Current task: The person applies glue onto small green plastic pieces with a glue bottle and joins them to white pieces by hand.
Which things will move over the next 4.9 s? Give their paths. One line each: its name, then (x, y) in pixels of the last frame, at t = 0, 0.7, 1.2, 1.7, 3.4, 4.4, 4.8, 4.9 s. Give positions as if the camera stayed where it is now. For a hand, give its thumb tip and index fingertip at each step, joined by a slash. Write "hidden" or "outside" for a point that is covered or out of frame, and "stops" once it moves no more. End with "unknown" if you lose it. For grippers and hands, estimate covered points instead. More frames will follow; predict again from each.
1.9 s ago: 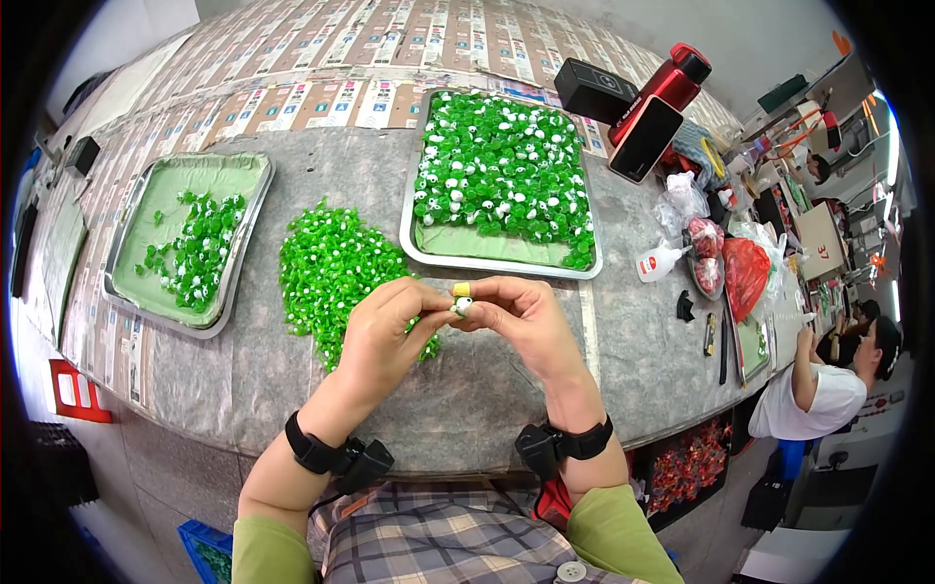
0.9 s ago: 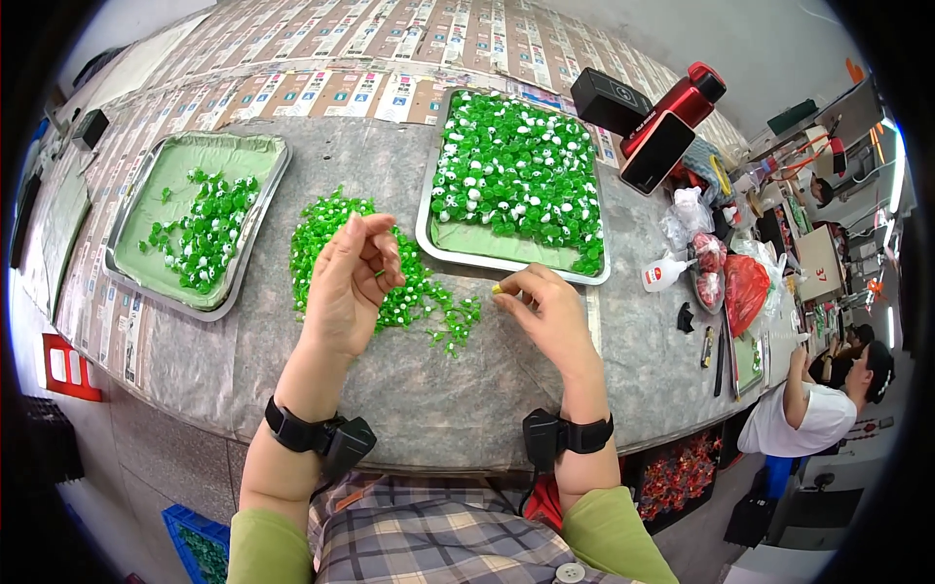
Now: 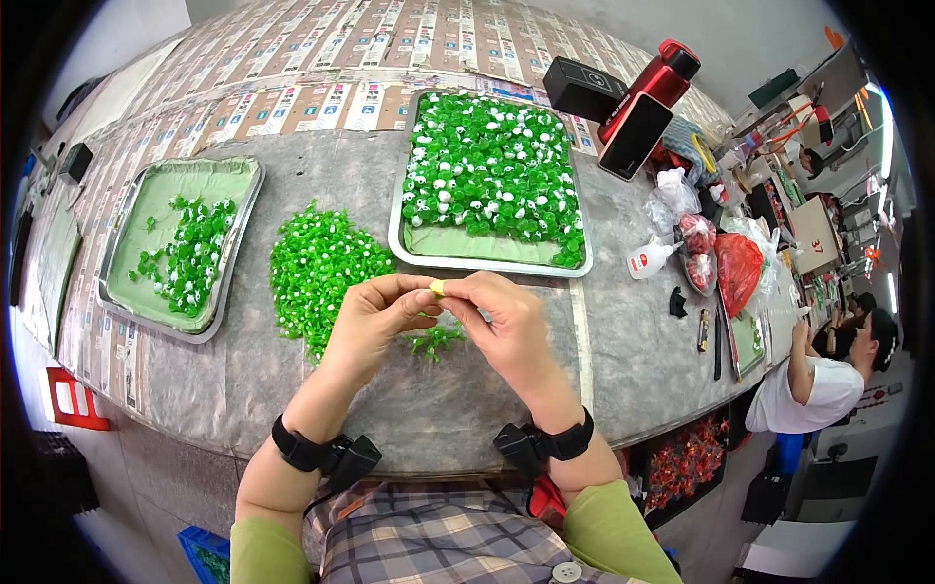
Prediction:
white glue bottle: (650, 258) (650, 260) (600, 246) (536, 301) (543, 298) (650, 262) stops
small green plastic stem: (437, 295) (427, 286) (428, 286) (428, 285) (422, 284) (417, 277) (426, 289) (430, 292)
white and green round plastic piece: hidden hidden hidden hidden hidden (574, 240) (503, 271) (469, 289)
left hand: (428, 294)/(437, 287) (414, 282)/(421, 277) (414, 286)/(422, 281) (413, 284)/(419, 283) (410, 286)/(415, 273) (404, 279)/(409, 272) (411, 289)/(417, 283) (416, 290)/(423, 283)
right hand: (450, 303)/(450, 288) (648, 254)/(672, 253) (602, 255)/(607, 237) (512, 316)/(548, 285) (534, 303)/(560, 285) (574, 246)/(583, 236) (514, 269)/(514, 255) (481, 286)/(480, 270)

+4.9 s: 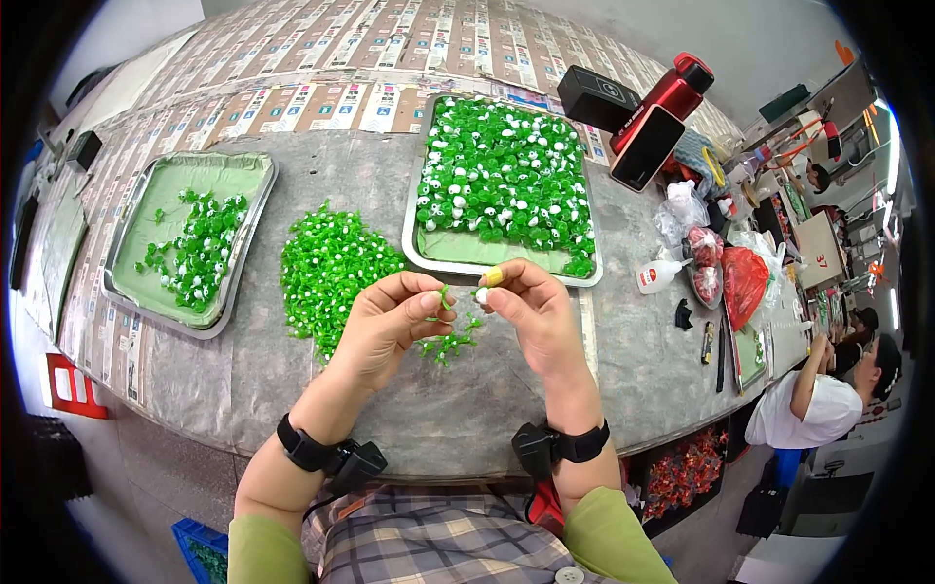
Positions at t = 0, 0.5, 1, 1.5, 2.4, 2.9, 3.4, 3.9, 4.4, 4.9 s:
small green plastic stem: (444, 298) (441, 294) (445, 292) (447, 299) (453, 297) (451, 301) (456, 307) (455, 311) stops
white and green round plastic piece: (482, 296) (456, 305) (457, 299) (457, 297) (463, 302) (460, 303) (466, 309) stops
left hand: (430, 296)/(437, 288) (426, 292)/(434, 284) (429, 291)/(434, 284) (434, 296)/(436, 291) (439, 306)/(440, 293) (440, 308)/(443, 298) (444, 313)/(448, 300) (447, 317)/(451, 302) (451, 317)/(449, 307) (456, 318)/(454, 313)
right hand: (495, 294)/(494, 278) (469, 314)/(465, 293) (467, 308)/(464, 288) (469, 307)/(468, 286) (471, 312)/(478, 294) (470, 316)/(470, 295) (471, 317)/(469, 296) (476, 315)/(466, 295) (475, 312)/(465, 301) (480, 309)/(470, 305)

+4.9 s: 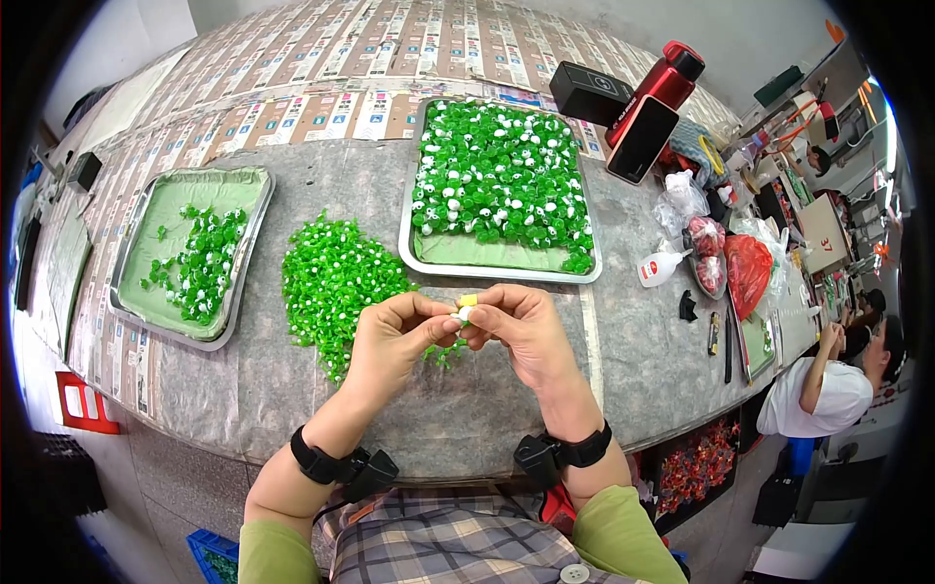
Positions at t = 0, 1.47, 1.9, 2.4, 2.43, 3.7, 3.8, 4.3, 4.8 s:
white glue bottle: (659, 267) (659, 267) (659, 267) (659, 267) (659, 267) (607, 270) (596, 280) (561, 319) (550, 319)
small green plastic stem: (454, 318) (283, 226) hidden hidden hidden hidden hidden hidden hidden
white and green round plastic piece: (465, 312) (283, 225) hidden hidden hidden hidden hidden hidden hidden
small green plastic stem: hidden (476, 325) (473, 327) (474, 305) (471, 307) (448, 311) stops
left hand: (454, 320)/(453, 315) (268, 242)/(289, 240) (353, 257)/(364, 271) (439, 296)/(463, 308) (442, 299)/(464, 312) (433, 304)/(444, 297) (435, 305)/(446, 298) (435, 306)/(441, 302) (435, 304)/(439, 304)
right hand: (477, 310)/(467, 307) (499, 289)/(498, 297) (477, 323)/(490, 313) (478, 314)/(489, 297) (474, 317)/(484, 299) (598, 287)/(614, 263) (595, 298)/(614, 270) (554, 338)/(581, 300) (533, 335)/(569, 302)

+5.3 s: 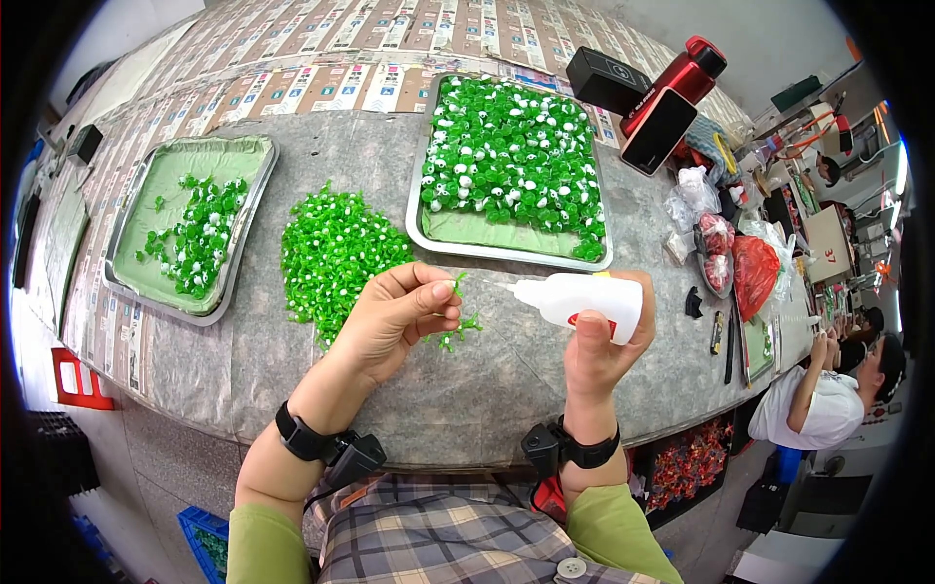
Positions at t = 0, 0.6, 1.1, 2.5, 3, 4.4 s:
white glue bottle: (586, 302) (567, 303) (664, 251) stops
left hand: (443, 285)/(444, 287) (438, 282)/(438, 269) (431, 276)/(434, 265) (436, 277)/(442, 273) (438, 277)/(443, 270) unknown
right hand: (577, 317)/(599, 288) (559, 311)/(580, 290) (653, 246)/(671, 241) (479, 291)/(475, 270) (479, 292)/(477, 271) (480, 297)/(466, 276)

